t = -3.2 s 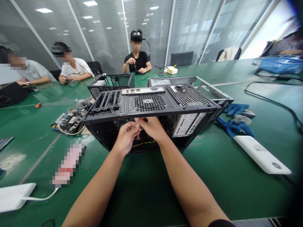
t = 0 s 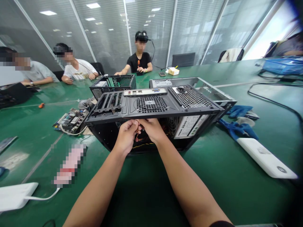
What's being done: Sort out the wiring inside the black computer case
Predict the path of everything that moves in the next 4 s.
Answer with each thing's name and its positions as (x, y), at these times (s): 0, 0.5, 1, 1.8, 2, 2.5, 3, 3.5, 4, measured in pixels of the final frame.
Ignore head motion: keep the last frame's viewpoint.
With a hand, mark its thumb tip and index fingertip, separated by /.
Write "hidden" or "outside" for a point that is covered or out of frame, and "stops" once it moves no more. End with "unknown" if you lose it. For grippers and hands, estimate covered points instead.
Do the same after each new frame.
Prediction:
left hand: (139, 121)/(139, 126) (140, 122)/(138, 125) (140, 121)/(140, 125) (141, 122)/(139, 126) (141, 122)/(139, 126) (141, 124)/(138, 125) (142, 124)/(140, 128) stops

